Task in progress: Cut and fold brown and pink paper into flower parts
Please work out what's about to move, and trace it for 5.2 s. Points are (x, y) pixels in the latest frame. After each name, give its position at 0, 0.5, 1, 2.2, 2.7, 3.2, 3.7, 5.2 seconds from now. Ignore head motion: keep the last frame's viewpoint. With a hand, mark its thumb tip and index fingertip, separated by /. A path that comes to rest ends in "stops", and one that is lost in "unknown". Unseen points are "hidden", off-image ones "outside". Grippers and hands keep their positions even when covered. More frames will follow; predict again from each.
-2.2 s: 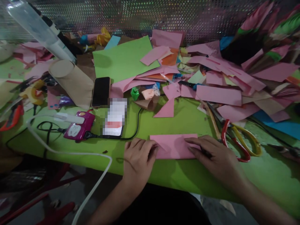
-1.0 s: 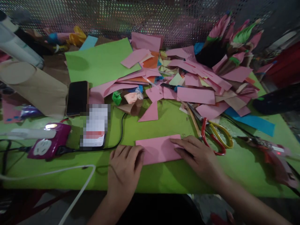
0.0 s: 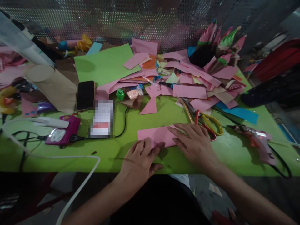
pink square paper sheet: (157, 137) (158, 137) (159, 139) (159, 146) (155, 137) (154, 134) stops
left hand: (160, 165)/(160, 145) (157, 166)/(159, 145) (141, 169)/(145, 151) (142, 158)/(150, 155) (145, 146)/(145, 150) (141, 138)/(138, 123) (139, 141)/(143, 133) (139, 140)/(143, 132)
right hand: (174, 139)/(166, 131) (181, 162)/(170, 148) (179, 156)/(169, 143) (177, 140)/(170, 144) (176, 145)/(169, 145) (166, 128)/(172, 134) (166, 127)/(168, 130) (166, 125)/(167, 121)

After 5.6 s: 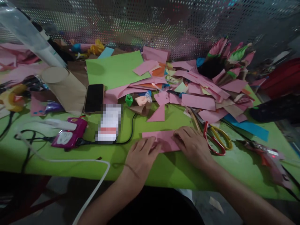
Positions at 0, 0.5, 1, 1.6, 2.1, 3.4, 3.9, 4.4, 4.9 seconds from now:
pink square paper sheet: (162, 142) (163, 141) (163, 142) (164, 146) (165, 144) (169, 120) (171, 119) stops
left hand: (149, 150)/(160, 143) (166, 171)/(162, 148) (155, 178)/(157, 152) (145, 178)/(149, 156) (143, 182)/(145, 162) (169, 124)/(165, 108) (155, 116)/(161, 109) unknown
right hand: (173, 136)/(174, 137) (171, 166)/(165, 149) (182, 170)/(175, 154) (182, 157)/(180, 142) (171, 145)/(168, 133) (184, 115)/(183, 100) (194, 115)/(186, 115) (195, 112)/(188, 112) (187, 116)/(185, 114)

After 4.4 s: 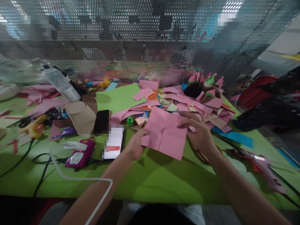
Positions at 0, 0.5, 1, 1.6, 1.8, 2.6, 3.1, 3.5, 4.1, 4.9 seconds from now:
pink square paper sheet: (165, 133) (165, 133) (164, 127) (166, 125) (168, 130) (164, 131) (168, 146) (172, 151) (175, 141) (168, 128)
right hand: (184, 128)/(178, 128) (178, 131)/(176, 129) (177, 127)/(181, 128) (176, 129)/(178, 118) (172, 133)/(171, 123) (164, 138)/(165, 131) (167, 137)/(166, 137) (174, 128)/(176, 130) (177, 126)/(177, 127) (182, 122)/(182, 120)

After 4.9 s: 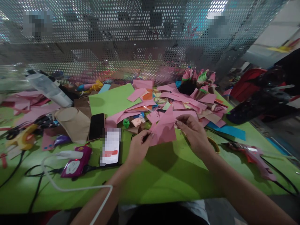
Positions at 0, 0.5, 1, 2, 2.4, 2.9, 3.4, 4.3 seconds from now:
pink square paper sheet: (165, 128) (165, 128) (165, 132) (171, 135) (172, 134) stops
left hand: (153, 134)/(155, 139) (152, 135)/(154, 138) (152, 135)/(154, 136) (155, 135)/(158, 132) (159, 139)/(161, 129) (159, 139)/(163, 130) (160, 138)/(162, 130) (162, 140)/(160, 129)
right hand: (177, 122)/(178, 119) (173, 126)/(175, 126) (165, 134)/(163, 133) (162, 140)/(164, 143) (163, 135)/(164, 138) (164, 133)/(164, 134) (165, 133)/(164, 133) (163, 134)/(162, 132)

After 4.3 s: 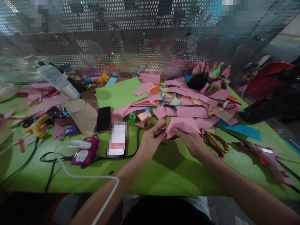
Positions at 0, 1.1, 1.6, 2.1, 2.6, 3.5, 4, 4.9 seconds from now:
pink square paper sheet: (180, 128) (179, 126) (178, 127) (175, 125) (177, 133) (178, 133) (176, 134) (177, 138)
left hand: (169, 135)/(167, 124) (165, 136)/(165, 124) (159, 135)/(163, 120) (159, 133)/(162, 120) (158, 135)/(165, 120) (163, 137)/(165, 128) (161, 132)/(162, 129) (162, 131)/(163, 131)
right hand: (170, 128)/(169, 127) (177, 127)/(176, 126) (179, 123)/(177, 125) (181, 119)/(179, 120) (176, 130)/(173, 124) (177, 127)/(177, 128) (177, 130)/(176, 128) (172, 132)/(175, 133)

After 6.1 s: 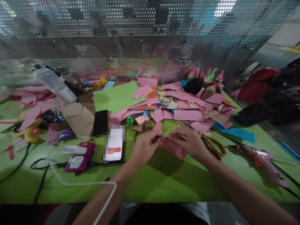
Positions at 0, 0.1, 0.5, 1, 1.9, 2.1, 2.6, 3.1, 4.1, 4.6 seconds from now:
pink square paper sheet: (174, 146) (175, 147) (175, 147) (176, 143) (177, 149) (178, 150) (175, 146) (175, 144) (172, 141) (170, 140)
left hand: (163, 138)/(165, 140) (163, 138)/(165, 141) (164, 138)/(166, 140) (160, 136)/(163, 137) (161, 137)/(163, 143) (164, 138)/(165, 143) (161, 136)/(163, 137) (161, 138)/(163, 139) (162, 135)/(163, 139) (162, 132)/(162, 134)
right hand: (167, 137)/(168, 140) (167, 137)/(168, 140) (166, 137)/(169, 142) (171, 134)/(171, 135) (166, 137)/(169, 141) (166, 137)/(169, 142) (166, 137)/(169, 141) (170, 135)/(172, 138) (176, 129)/(170, 127) (177, 132)/(171, 130)

